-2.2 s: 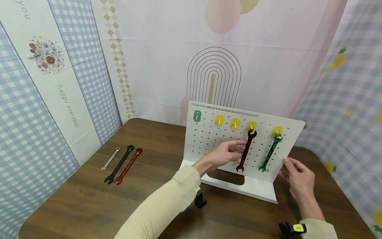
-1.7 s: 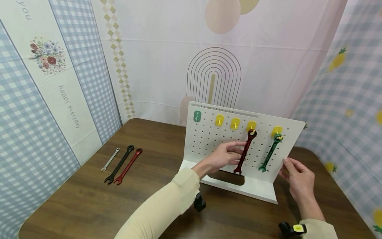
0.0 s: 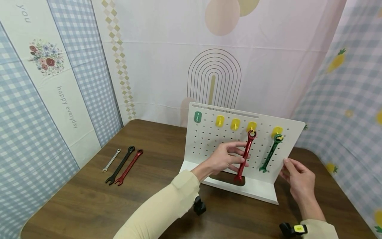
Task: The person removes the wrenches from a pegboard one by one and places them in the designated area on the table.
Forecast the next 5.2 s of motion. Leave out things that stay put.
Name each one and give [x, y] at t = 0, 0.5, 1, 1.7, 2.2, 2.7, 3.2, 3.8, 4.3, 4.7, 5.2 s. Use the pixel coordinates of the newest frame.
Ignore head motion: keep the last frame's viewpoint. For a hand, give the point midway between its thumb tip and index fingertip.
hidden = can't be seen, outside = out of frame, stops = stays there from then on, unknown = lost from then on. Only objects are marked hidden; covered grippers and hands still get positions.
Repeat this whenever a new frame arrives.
large red combination wrench: [245, 156] [246, 158] [248, 158] [249, 160] [246, 162] [238, 160] [235, 158] [227, 161] [216, 166] [209, 167] [204, 169]
left hand: [248, 153] [250, 153] [251, 151] [252, 153] [250, 155] [242, 153] [238, 150] [229, 153] [219, 156] [212, 159] [208, 161]

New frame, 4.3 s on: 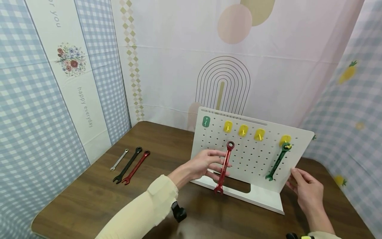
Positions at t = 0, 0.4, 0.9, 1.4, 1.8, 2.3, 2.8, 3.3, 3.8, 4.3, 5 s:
large red combination wrench: [225, 167] [218, 168] [213, 170] [211, 168] [209, 167] [201, 166] [198, 166] [194, 167] [193, 167] [189, 167] [181, 170]
left hand: [228, 159] [221, 161] [217, 162] [215, 162] [213, 160] [205, 161] [201, 160] [198, 161] [196, 162] [193, 162] [185, 164]

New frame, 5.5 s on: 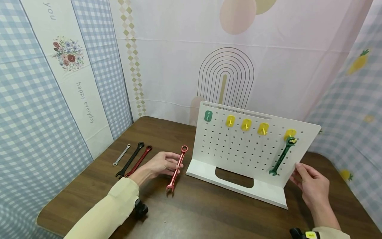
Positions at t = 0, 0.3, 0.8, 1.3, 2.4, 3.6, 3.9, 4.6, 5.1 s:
large red combination wrench: [178, 168] [175, 168] [172, 169] [166, 168] [151, 168] [146, 167] stops
left hand: [182, 162] [179, 163] [176, 162] [170, 161] [155, 161] [150, 162] [150, 162] [146, 160] [151, 146]

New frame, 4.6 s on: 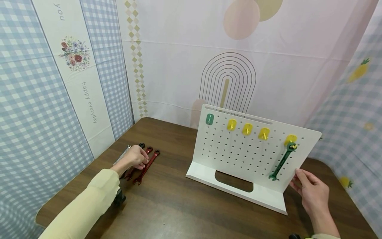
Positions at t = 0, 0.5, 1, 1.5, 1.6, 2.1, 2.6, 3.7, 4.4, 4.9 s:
left hand: [149, 160] [154, 146] [184, 145] [213, 148] [218, 149] [237, 151] [246, 154] [259, 162] [273, 164] [280, 164]

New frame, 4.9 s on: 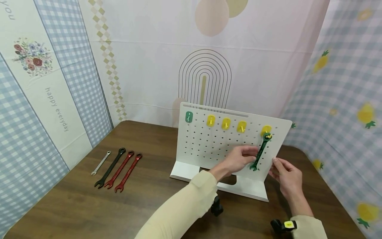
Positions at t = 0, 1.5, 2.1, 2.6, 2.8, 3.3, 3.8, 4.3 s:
green combination wrench: [260, 152] [265, 162] [269, 156] [269, 154] [266, 155] [256, 160] [246, 164] [237, 167]
left hand: [259, 154] [267, 161] [272, 154] [271, 151] [269, 151] [259, 154] [249, 157] [240, 159]

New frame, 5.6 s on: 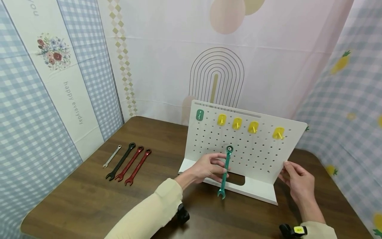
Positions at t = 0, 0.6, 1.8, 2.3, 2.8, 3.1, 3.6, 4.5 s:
green combination wrench: [226, 171] [219, 170] [210, 167] [206, 165] [200, 164] [196, 164] [192, 164] [184, 166]
left hand: [229, 163] [223, 163] [214, 161] [209, 158] [203, 157] [200, 157] [197, 157] [188, 159]
right hand: [285, 161] [285, 161] [285, 155] stops

